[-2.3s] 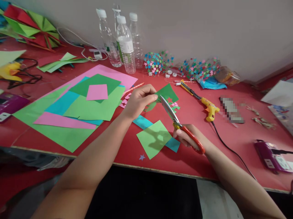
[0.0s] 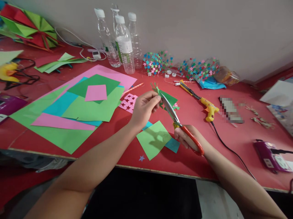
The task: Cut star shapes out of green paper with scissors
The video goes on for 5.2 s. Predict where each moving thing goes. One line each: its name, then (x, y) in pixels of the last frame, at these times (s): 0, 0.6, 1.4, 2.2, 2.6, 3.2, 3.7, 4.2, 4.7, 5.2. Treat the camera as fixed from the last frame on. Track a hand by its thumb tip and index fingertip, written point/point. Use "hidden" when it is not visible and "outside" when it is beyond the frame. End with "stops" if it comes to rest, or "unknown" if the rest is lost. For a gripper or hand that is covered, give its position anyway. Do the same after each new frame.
left hand: (160, 97)/(161, 102) (160, 96)/(160, 103) (159, 97)/(158, 103) (160, 99)/(159, 103) (159, 99)/(155, 105) (159, 99)/(157, 104) (162, 100)/(159, 107) stops

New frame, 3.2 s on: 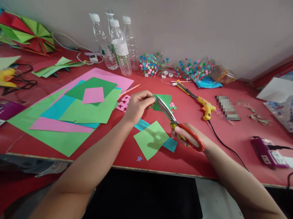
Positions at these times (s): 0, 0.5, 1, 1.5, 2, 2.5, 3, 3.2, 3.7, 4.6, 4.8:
red-handled scissors: (175, 122) (173, 123) (173, 124) (174, 123) (174, 123) (174, 123) (173, 122) (173, 122) (180, 115) (188, 112) (188, 112)
green paper with star cutouts: (163, 102) (164, 101) (164, 101) (164, 100) (164, 101) (163, 100) (162, 101) (160, 104) (151, 103) stops
left hand: (155, 99)/(153, 104) (157, 100)/(155, 107) (157, 100)/(155, 107) (157, 101)/(155, 107) (157, 101)/(155, 107) (157, 101)/(155, 107) (157, 100)/(157, 104) (157, 100)/(157, 104) (150, 100)/(149, 103) (176, 124)/(173, 127) (174, 123)/(172, 124)
right hand: (173, 127)/(174, 139) (171, 128)/(172, 140) (169, 127)/(172, 140) (169, 127)/(174, 140) (169, 128)/(173, 139) (168, 128)/(172, 140) (167, 127)/(172, 139) (167, 126)/(173, 139) (175, 117)/(176, 131) (178, 121)/(180, 124) (177, 121)/(180, 126)

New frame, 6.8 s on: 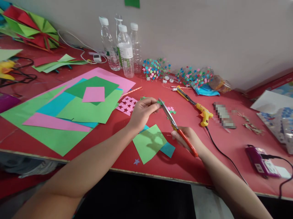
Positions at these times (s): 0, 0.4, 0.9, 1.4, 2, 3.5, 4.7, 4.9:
red-handled scissors: (176, 127) (176, 127) (176, 126) (176, 127) (175, 126) (176, 125) (192, 110) (194, 110)
small green paper star: (160, 103) (160, 102) (159, 103) (159, 103) (160, 103) (162, 106) (169, 112) (171, 114)
left hand: (159, 104)/(159, 109) (159, 104)/(158, 109) (158, 105)/(157, 109) (157, 103)/(157, 108) (159, 104)/(158, 108) (161, 107)/(159, 113) (168, 112)/(165, 116) (171, 112)/(169, 115)
right hand: (169, 132)/(176, 140) (169, 132)/(177, 140) (169, 131)/(177, 140) (169, 132)/(177, 139) (172, 132)/(173, 141) (170, 129)/(173, 139) (184, 115)/(185, 119) (185, 114)/(186, 119)

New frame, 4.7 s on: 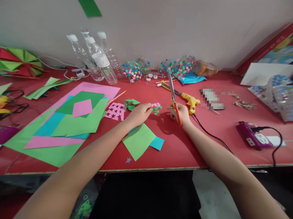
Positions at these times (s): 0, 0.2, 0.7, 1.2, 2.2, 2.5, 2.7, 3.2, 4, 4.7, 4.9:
red-handled scissors: (174, 102) (176, 101) (177, 101) (177, 101) (176, 101) (177, 100) (177, 101) (173, 107) (182, 104) (163, 119) (159, 121)
green paper with star cutouts: (131, 104) (131, 104) (131, 104) (131, 104) (131, 104) (136, 106) (143, 103) (154, 115) (160, 108) (125, 91) (128, 93)
left hand: (152, 109)/(151, 113) (157, 108)/(156, 111) (151, 112)/(155, 113) (153, 108)/(153, 107) (123, 103)/(125, 102) (130, 99)/(136, 98) (137, 99)/(147, 100) (148, 110)/(157, 113) (153, 120)/(154, 113) (129, 98)/(131, 100) (132, 100)/(134, 103)
right hand: (168, 108)/(170, 112) (169, 106)/(171, 111) (169, 106)/(172, 110) (169, 106)/(172, 110) (169, 107)/(171, 110) (169, 106)/(172, 110) (168, 107)/(170, 111) (161, 116)/(165, 121) (167, 112)/(169, 113) (153, 127)/(160, 127) (151, 130)/(161, 131)

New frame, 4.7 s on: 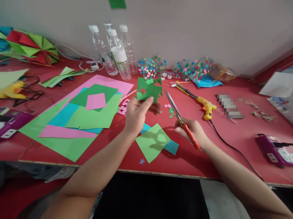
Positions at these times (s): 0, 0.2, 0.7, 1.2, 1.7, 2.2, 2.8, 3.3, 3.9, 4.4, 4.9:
red-handled scissors: (182, 122) (178, 124) (176, 124) (176, 124) (176, 124) (177, 124) (177, 124) (176, 124) (175, 126) (176, 125) (176, 123)
green paper with star cutouts: (149, 89) (151, 92) (151, 95) (150, 95) (149, 96) (149, 95) (150, 96) (149, 101) (149, 101) (149, 101) (149, 96)
left hand: (154, 97)/(154, 99) (156, 100)/(156, 103) (159, 102)/(158, 106) (158, 102)/(158, 106) (158, 102)/(159, 107) (158, 102)/(158, 108) (156, 101)/(156, 105) (157, 104)/(157, 108) (157, 103)/(156, 110) (156, 102)/(155, 109) (154, 99)/(155, 103)
right hand: (172, 130)/(177, 130) (170, 133)/(177, 135) (170, 134)/(178, 139) (170, 133)/(181, 139) (170, 134)/(180, 139) (170, 133)/(180, 138) (170, 133)/(182, 138) (174, 133)/(177, 140) (169, 132)/(175, 142) (169, 133)/(178, 140) (170, 132)/(178, 139)

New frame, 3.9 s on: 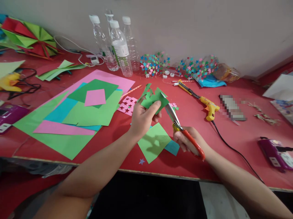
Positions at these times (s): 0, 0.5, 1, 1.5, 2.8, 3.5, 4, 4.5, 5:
green paper with star cutouts: (154, 99) (154, 99) (154, 93) (157, 90) (157, 92) (161, 88) (161, 91) stops
left hand: (160, 101)/(159, 109) (160, 100)/(158, 108) (157, 97)/(158, 102) (154, 96)/(151, 94) (156, 98)/(151, 94) (160, 98)/(158, 101) (157, 97)/(157, 102) stops
right hand: (172, 133)/(177, 143) (172, 133)/(180, 141) (172, 133)/(180, 140) (172, 133)/(181, 139) (170, 134)/(181, 139) (172, 131)/(183, 139) (172, 133)/(178, 141) (172, 132)/(177, 141) (171, 132)/(180, 140)

